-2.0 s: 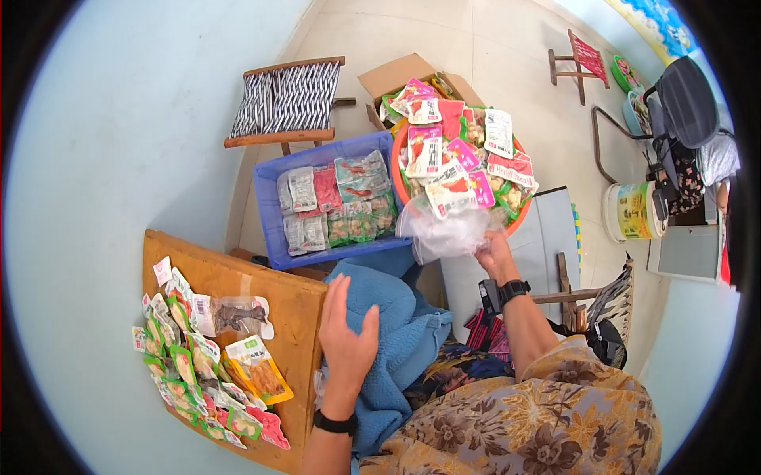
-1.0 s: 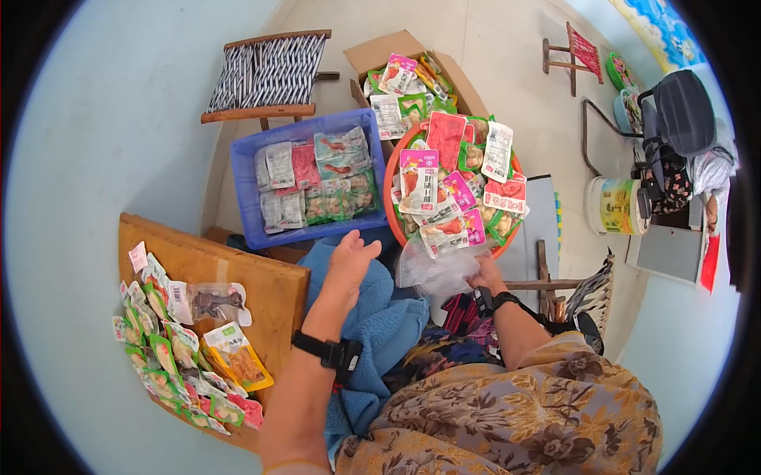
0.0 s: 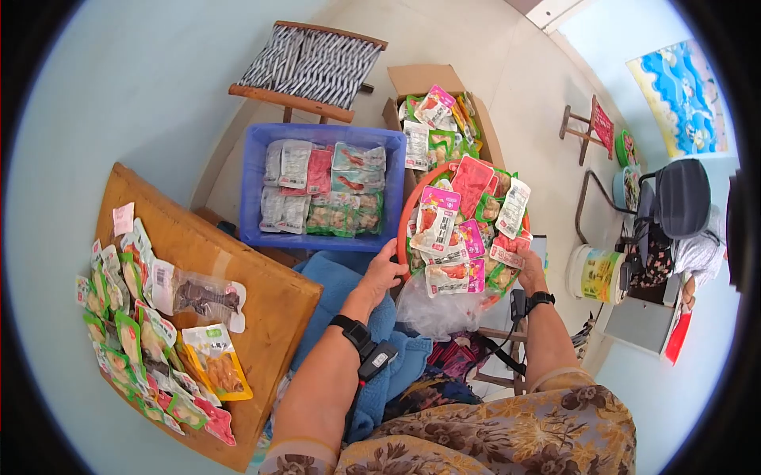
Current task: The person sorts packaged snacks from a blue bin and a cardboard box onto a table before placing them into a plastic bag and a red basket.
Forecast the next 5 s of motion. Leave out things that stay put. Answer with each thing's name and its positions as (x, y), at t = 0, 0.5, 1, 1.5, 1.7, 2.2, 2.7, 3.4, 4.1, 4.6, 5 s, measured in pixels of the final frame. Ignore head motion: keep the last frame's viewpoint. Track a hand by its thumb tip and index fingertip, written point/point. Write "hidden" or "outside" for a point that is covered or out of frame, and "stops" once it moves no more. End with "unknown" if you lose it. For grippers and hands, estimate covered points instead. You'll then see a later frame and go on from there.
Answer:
orange-red basket of snack packets: (465, 232) (469, 231) (480, 214) (261, 302) (199, 409) outside (189, 459) (149, 410) (144, 381) (143, 401) (139, 395)
left hand: (409, 264)/(398, 240) (403, 274)/(399, 253) (373, 352)/(365, 324) outside unknown
right hand: (518, 245)/(514, 242) (532, 252)/(533, 251) (580, 245)/(578, 238) (473, 401)/(456, 370) outside outside (159, 436)/(152, 422) (140, 408)/(131, 388) (192, 417)/(182, 390) (271, 417)/(263, 393) (296, 401)/(290, 380)

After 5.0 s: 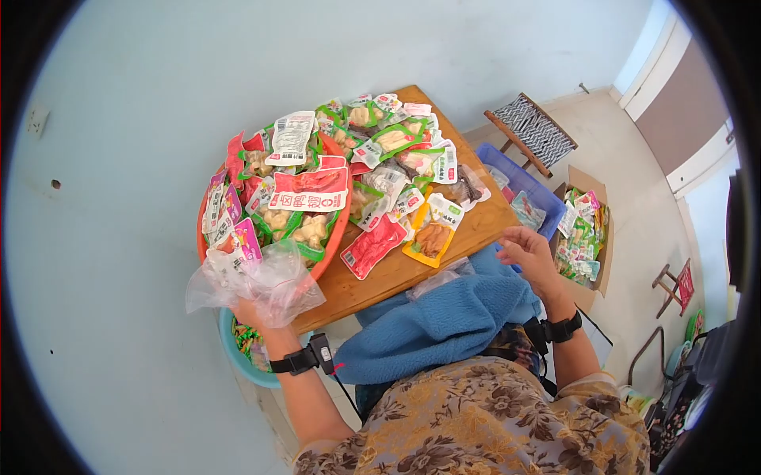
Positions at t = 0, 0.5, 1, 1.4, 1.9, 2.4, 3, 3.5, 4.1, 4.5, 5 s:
clear zip bag: hidden hidden hidden hidden hidden (247, 272) (247, 272) (238, 273) (266, 264) (332, 285) (408, 309)
left hand: (246, 275)/(230, 271) (244, 265)/(238, 256) (205, 280)/(215, 269) (207, 316)/(184, 311) (329, 322)/(310, 306) (276, 281)/(250, 267) (281, 279)/(259, 262) (269, 285)/(263, 278) (299, 313)/(283, 301) (316, 319)/(314, 310) (353, 319)/(359, 319)
right hand: (507, 240)/(503, 234) (485, 262)/(483, 256) (487, 272)/(486, 264) (488, 255)/(487, 244) (503, 193)/(492, 175) (428, 222)/(418, 215) (431, 265)/(424, 261) (372, 277)/(361, 249) (323, 258)/(322, 253) (403, 269)/(398, 272) (469, 292)/(464, 290)

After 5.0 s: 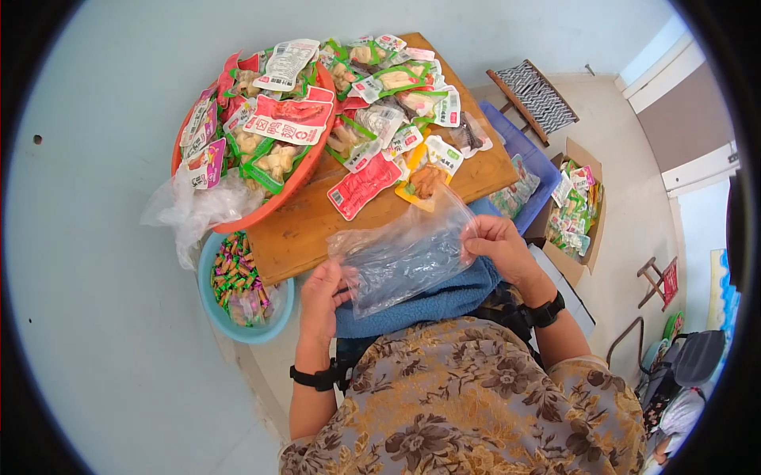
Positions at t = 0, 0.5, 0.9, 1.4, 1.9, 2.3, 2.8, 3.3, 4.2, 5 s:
clear zip bag: (402, 252) (392, 258) (376, 243) (361, 249) (359, 251) (359, 252) (364, 251) (366, 248) (366, 247) (368, 254)
left hand: (338, 262)/(345, 264) (323, 243)/(327, 241) (305, 242)/(311, 245) (289, 256)/(282, 256) (435, 265)/(416, 253) (417, 261)/(411, 260) (411, 262)/(410, 261) (405, 262)/(403, 260) (396, 264)/(395, 260) (390, 286)/(390, 281)
right hand: (468, 239)/(463, 236) (455, 226)/(451, 242) (443, 224)/(438, 234) (414, 240)/(420, 249) (419, 238)/(421, 253) (421, 245)/(419, 259) (422, 247)/(420, 260) (417, 253)/(418, 260) (420, 255)/(421, 262) (402, 250)/(402, 219)

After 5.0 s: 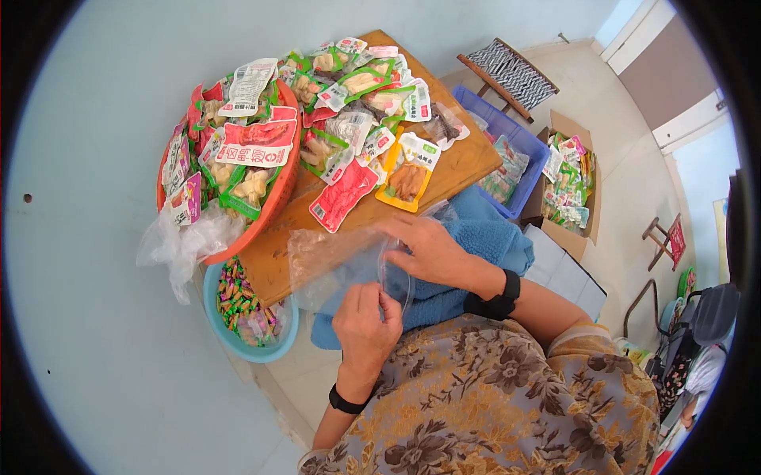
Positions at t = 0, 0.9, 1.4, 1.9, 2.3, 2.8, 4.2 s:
clear zip bag: (348, 267) (341, 265) (340, 266) (343, 264) (344, 260) (330, 267) (343, 253)
yellow snack packet: (409, 172) (409, 172) (409, 172) (406, 182) (418, 205) (418, 193) (451, 227)
left hand: (378, 295)/(377, 291) (339, 280)/(332, 276) (357, 283)/(350, 279) (352, 278)/(347, 273) (343, 269)/(338, 267) (301, 281)/(295, 276) (364, 253)/(360, 248)
right hand: (385, 257)/(381, 225) (391, 259)/(391, 255) (388, 240)/(386, 215) (409, 214)/(408, 173) (433, 228)/(417, 195) (439, 198)/(427, 185) (475, 217)/(471, 214)

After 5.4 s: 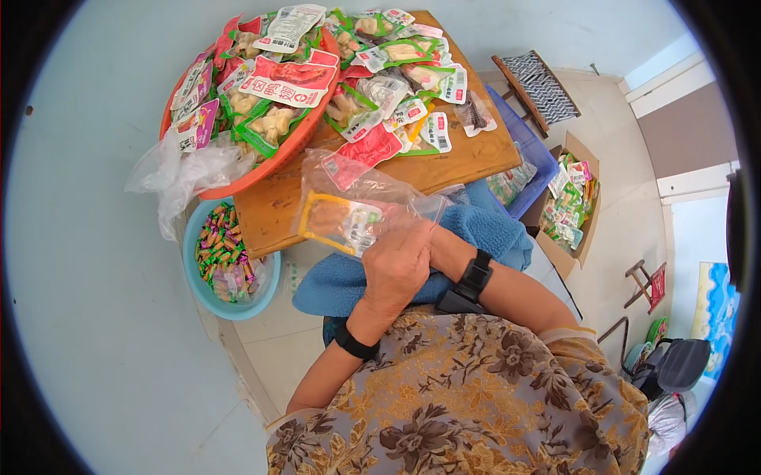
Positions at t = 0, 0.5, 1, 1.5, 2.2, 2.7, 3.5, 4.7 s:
clear zip bag: (363, 204) (362, 208) (391, 208) (394, 205) (401, 202) (402, 201) (380, 195) (389, 194)
yellow snack packet: (341, 223) (337, 226) (359, 214) (364, 211) (372, 211) (371, 212) (356, 214) (361, 215)
yellow snack packet: (414, 128) (414, 128) (414, 128) (424, 119) (460, 143) (493, 168) (447, 212) (371, 186)
left hand: (422, 233)/(424, 222) (407, 222)/(405, 213) (407, 227)/(406, 219) (413, 232)/(414, 225) (421, 227)/(421, 221) (428, 219)/(428, 213) (430, 216)/(431, 205) (439, 227)/(436, 207)
right hand: (386, 216)/(374, 215) (388, 215)/(377, 214) (463, 143)/(453, 157) (417, 134)/(415, 144) (487, 152)/(482, 153) (522, 162)/(520, 155) (481, 202)/(467, 191) (408, 185)/(396, 174)

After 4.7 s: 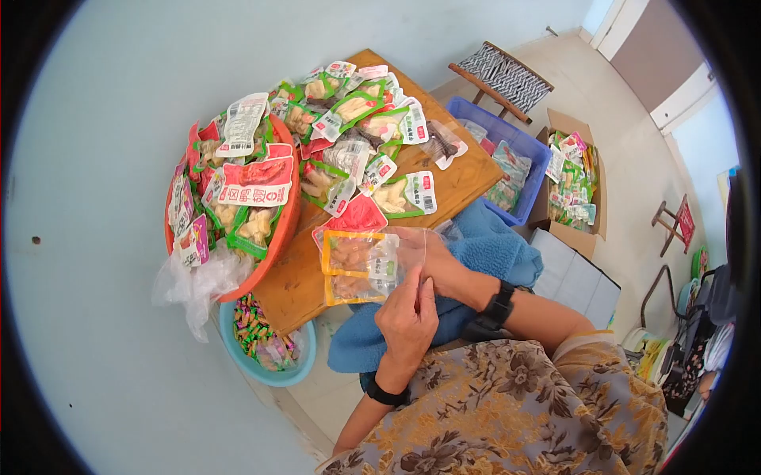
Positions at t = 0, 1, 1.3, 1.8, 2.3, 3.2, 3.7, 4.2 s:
clear zip bag: (373, 264) (404, 246) stops
yellow snack packet: (354, 289) (386, 261) stops
yellow snack packet: (360, 254) (384, 244) stops
green packet of pale chicken feet: (392, 125) (392, 125) (382, 136) (352, 168) (386, 182) (404, 199) (398, 194) (398, 194)
clear packet of dark meat: (347, 158) hidden hidden hidden (342, 167) (344, 158) (355, 171) (350, 167)
left hand: (427, 280)/(418, 264) (398, 167)/(382, 113) (392, 166)/(376, 121) (368, 176)/(335, 146) (351, 199)/(339, 164) (398, 159)/(375, 135) (354, 143)/(329, 130) (338, 148)/(324, 133)
right hand: (391, 246)/(378, 238) (421, 124)/(414, 121) (398, 140)/(393, 140) (381, 184)/(370, 154) (412, 202)/(396, 184) (425, 193)/(420, 184) (427, 185)/(422, 176) (424, 180)/(418, 171)

